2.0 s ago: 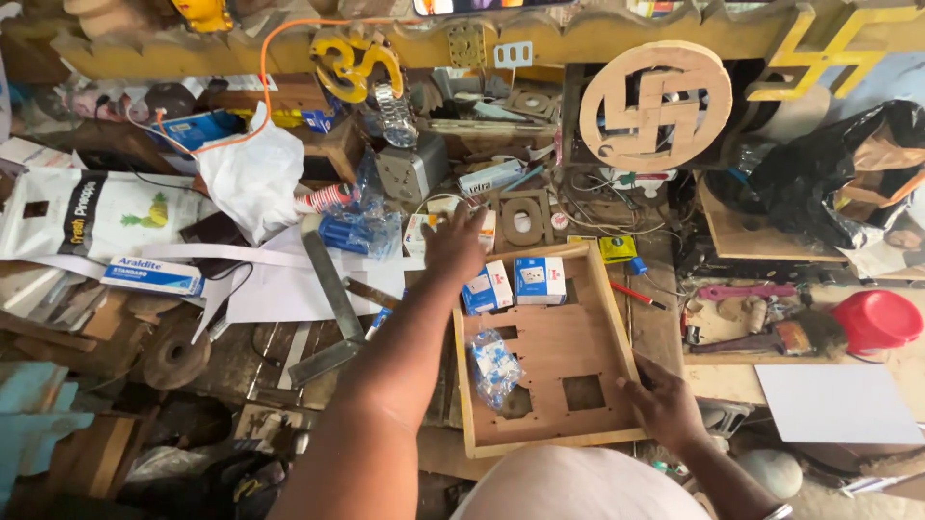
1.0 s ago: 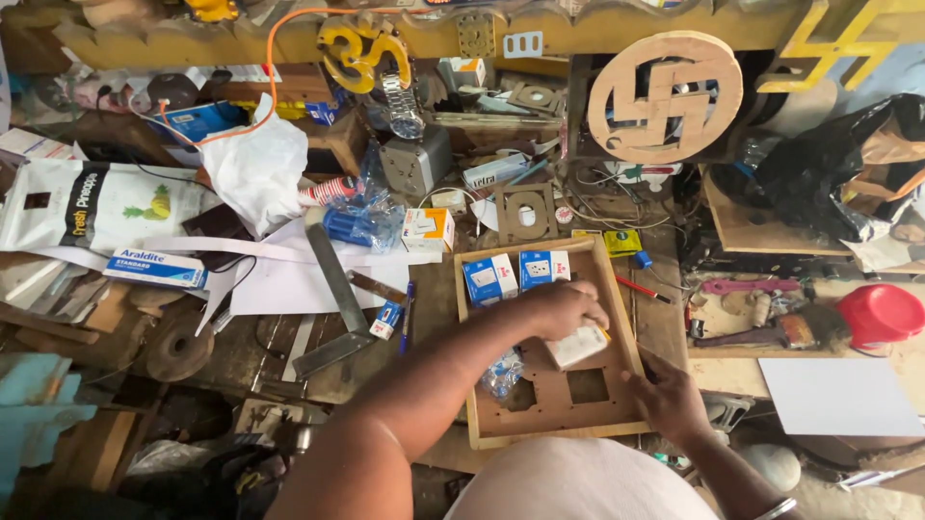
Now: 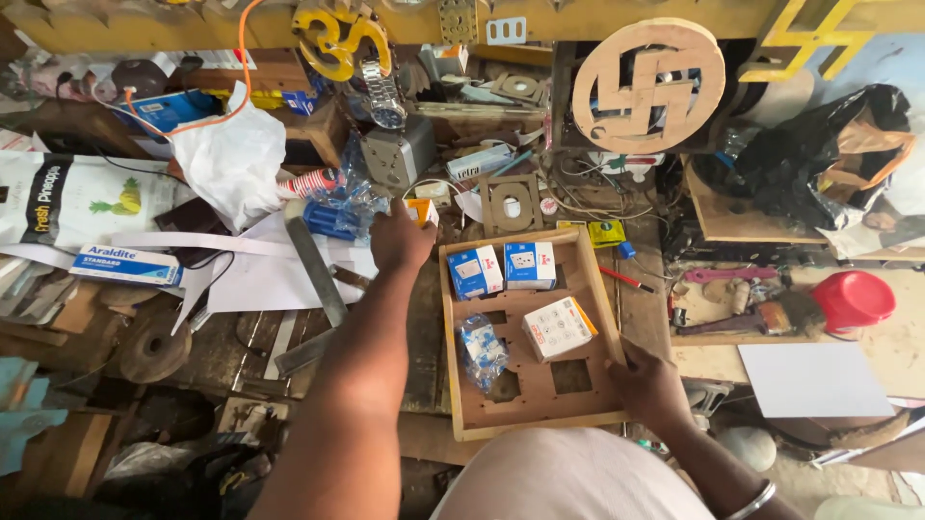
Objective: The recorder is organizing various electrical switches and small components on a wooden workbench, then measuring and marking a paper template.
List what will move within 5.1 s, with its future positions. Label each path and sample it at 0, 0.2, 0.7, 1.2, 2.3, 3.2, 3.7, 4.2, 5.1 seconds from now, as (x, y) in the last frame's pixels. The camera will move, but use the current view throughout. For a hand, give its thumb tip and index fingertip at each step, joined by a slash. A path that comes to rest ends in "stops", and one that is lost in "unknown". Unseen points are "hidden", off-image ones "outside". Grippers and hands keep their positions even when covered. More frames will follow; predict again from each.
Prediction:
white carton with orange edge: (559, 328) (559, 328) (545, 331) (537, 294) (546, 292) (546, 292) (546, 292) (572, 289) (558, 293)
orange and white carton: (418, 215) (424, 210) (462, 279) (524, 335) (566, 333) (569, 328) (569, 328) (586, 333) (570, 335)
blue and white switch carton: (474, 272) (474, 272) (474, 272) (474, 272) (482, 271) (586, 376) (580, 380) stops
blue and white socket carton: (529, 266) (529, 266) (529, 266) (529, 266) (529, 266) (529, 266) (529, 266) (559, 253) (548, 255)
left hand: (434, 227)/(399, 207) (432, 223)/(396, 207) (467, 298)/(436, 272) (530, 359)/(505, 324) (480, 292)/(481, 253) (586, 412)/(579, 361) (575, 357)/(539, 304) (587, 303)/(543, 261) (487, 381)/(472, 322)
right hand: (609, 362)/(616, 336) (613, 364)/(623, 338) (562, 359)/(526, 302) (549, 323)/(539, 272) (554, 368)/(589, 332) (608, 375)/(607, 337) (594, 412)/(594, 367) (590, 424)/(602, 353) (586, 426)/(599, 358)

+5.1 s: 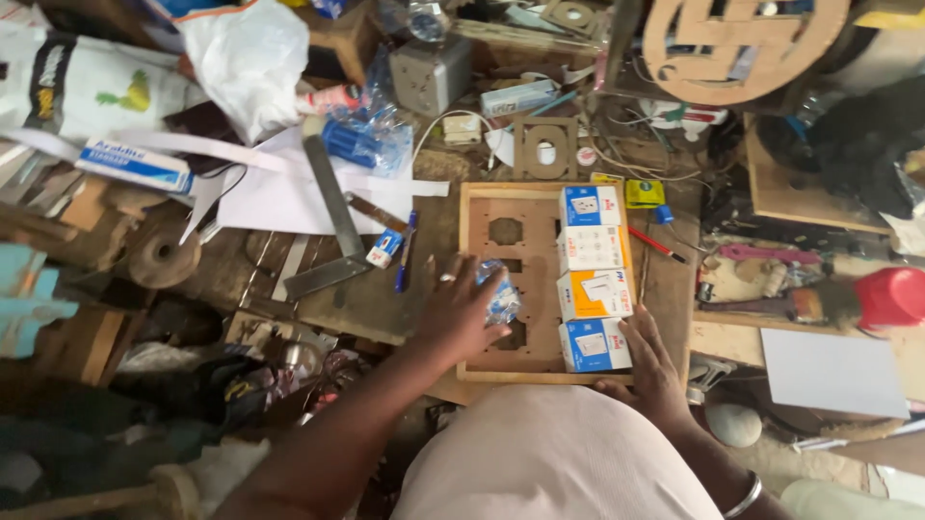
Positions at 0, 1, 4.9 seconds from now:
wooden switchboard box with cutouts: (546, 283) (546, 287) outside
clear plastic packet of blue components: (499, 295) (524, 236) hidden
left hand: (503, 330)/(497, 268) (421, 241)/(417, 227) outside
right hand: (595, 388)/(622, 324) (598, 387)/(624, 327) (496, 228)/(476, 230)

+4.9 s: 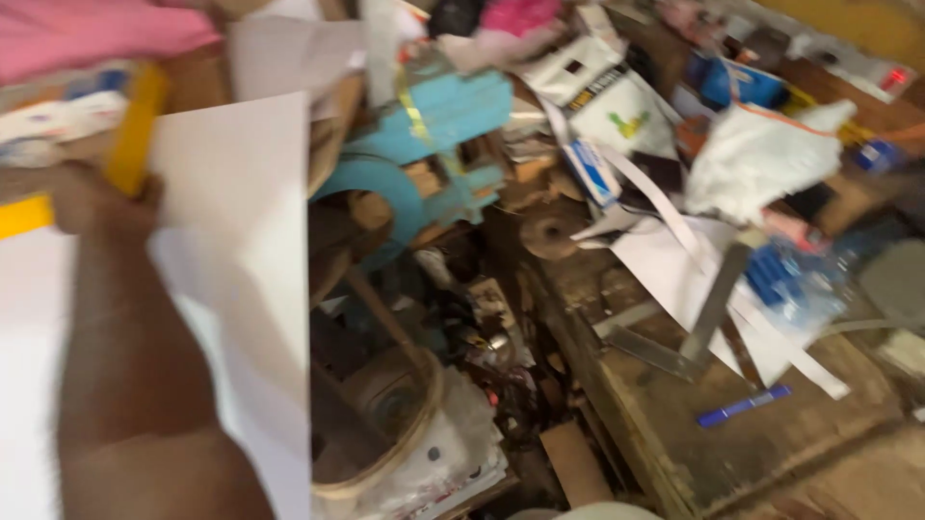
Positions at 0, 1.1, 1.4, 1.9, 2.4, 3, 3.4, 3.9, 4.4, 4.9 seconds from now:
left hand: (109, 153)/(129, 164) (562, 174)/(570, 192) (653, 256)/(650, 267) outside/(822, 495) outside outside outside outside outside outside
right hand: (840, 493)/(806, 465) outside outside outside outside outside outside outside outside outside

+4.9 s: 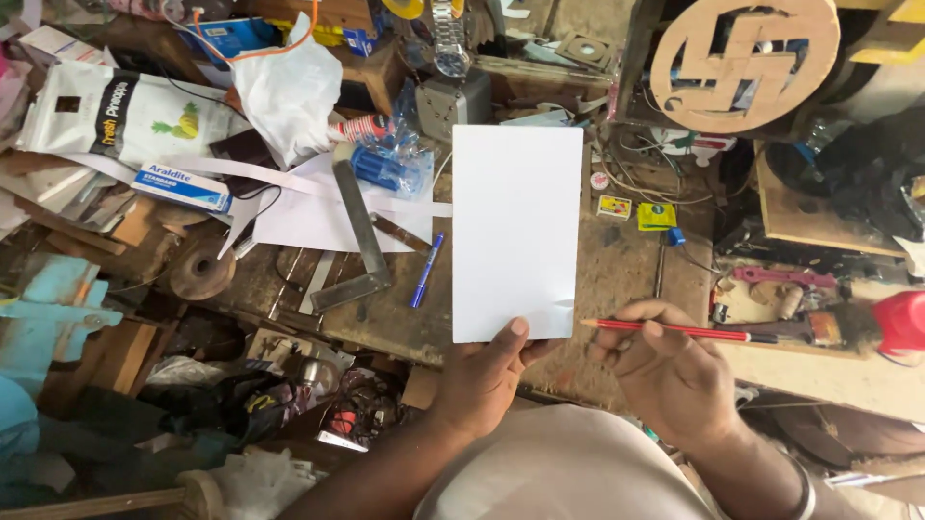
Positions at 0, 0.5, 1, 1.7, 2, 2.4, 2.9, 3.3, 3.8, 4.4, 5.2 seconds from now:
red pencil: (676, 331) (668, 314) (664, 313) (665, 312) (666, 314) (664, 314) (664, 314) (662, 314) (665, 310) (666, 308) (676, 289)
stiff white rectangular sheet: (516, 233) (530, 218) (530, 216) (535, 220) (537, 224) (540, 227) (542, 229) (540, 228) (543, 226) (545, 227) (556, 231)
left hand: (517, 324)/(531, 294) (531, 316)/(551, 291) (531, 313)/(550, 291) (536, 312)/(547, 284) (537, 314)/(552, 288) (540, 315)/(550, 286) (540, 316)/(551, 286) (540, 317)/(549, 284) (541, 315)/(552, 287) stops
right hand: (661, 326)/(631, 316) (629, 327)/(625, 309) (623, 326)/(631, 304) (630, 323)/(632, 307) (630, 323)/(633, 309) (631, 322)/(631, 311) (630, 322)/(630, 313) (629, 323)/(632, 311) (628, 319)/(631, 309) (628, 317)/(631, 308) (630, 297)/(635, 292)

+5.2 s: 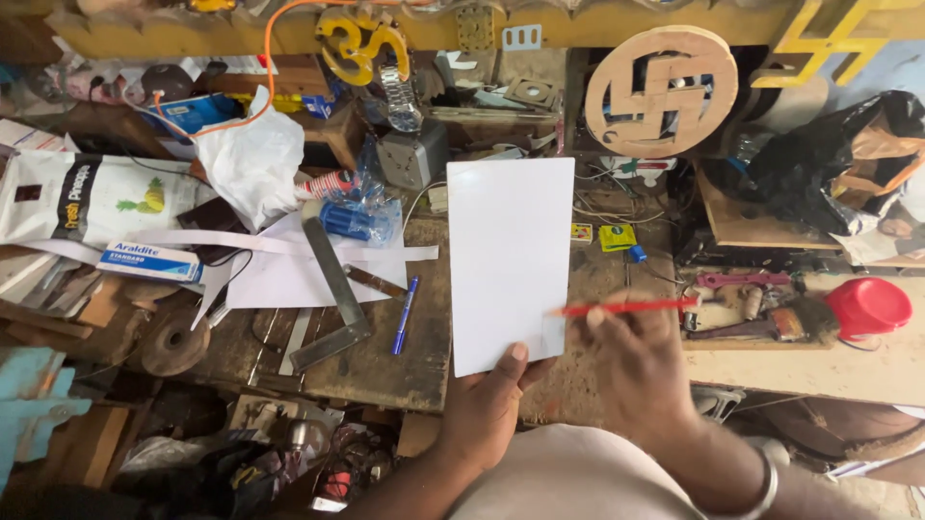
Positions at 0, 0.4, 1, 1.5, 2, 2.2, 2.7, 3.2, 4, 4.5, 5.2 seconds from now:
red pencil: (636, 306) (635, 297) (648, 259) (679, 224) (689, 216) (698, 218) (691, 232) (673, 233) (663, 236) (605, 329) (607, 317)
stiff white rectangular sheet: (509, 266) (512, 274) (521, 295) (537, 302) (540, 303) (542, 305) (539, 306) (534, 307) (529, 291) (482, 251) (474, 245)
left hand: (517, 347)/(526, 320) (521, 355)/(528, 325) (525, 369)/(532, 341) (535, 377)/(541, 347) (534, 376)/(540, 348) (534, 378)/(540, 349) (534, 379)/(538, 347) (530, 377)/(536, 351) (528, 368)/(540, 349) (496, 333)/(499, 306) (495, 330)/(493, 298)
right hand: (596, 319)/(600, 314) (602, 300)/(608, 299) (609, 266)/(615, 264) (639, 228)/(646, 225) (648, 218)/(655, 213) (658, 217)/(665, 213) (653, 232)/(662, 224) (638, 234)/(647, 228) (629, 238)/(638, 230) (574, 339)/(572, 331) (574, 333)/(571, 322)

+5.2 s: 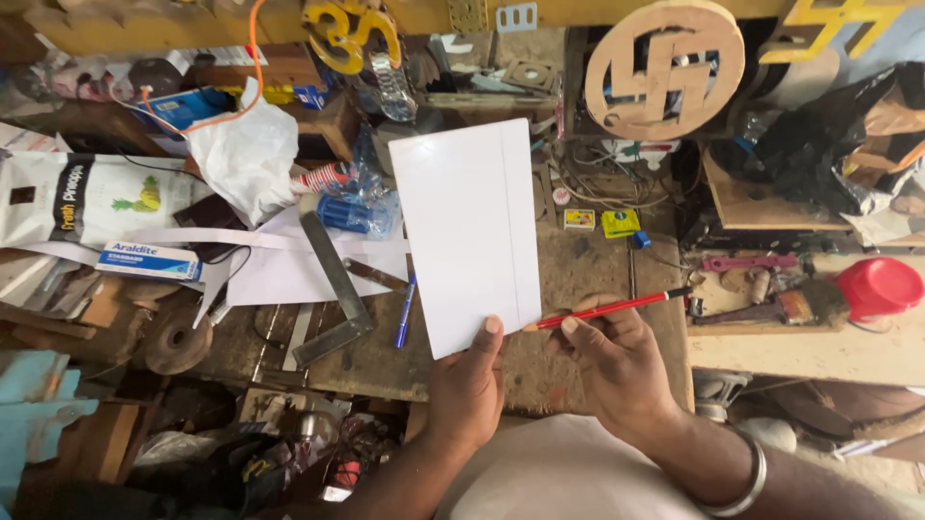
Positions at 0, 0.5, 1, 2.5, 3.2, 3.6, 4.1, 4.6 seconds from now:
red pencil: (608, 308) (613, 301) (618, 304) (600, 228) (623, 265) (632, 263) (632, 264) (632, 272)
stiff white rectangular sheet: (470, 237) (480, 243) (488, 245) (530, 386) (460, 302) stops
left hand: (492, 324)/(490, 290) (497, 325)/(500, 291) (502, 329)/(506, 296) (490, 389)/(512, 383) (486, 337)/(500, 326) (494, 340)/(508, 325) (493, 340)/(509, 327) (492, 340)/(501, 322)
right hand: (574, 324)/(571, 313) (583, 314)/(584, 305) (589, 315)/(592, 306) (568, 253)/(573, 243) (597, 278)/(602, 268) (605, 273)/(612, 268) (605, 273)/(609, 266) (603, 280)/(610, 269)

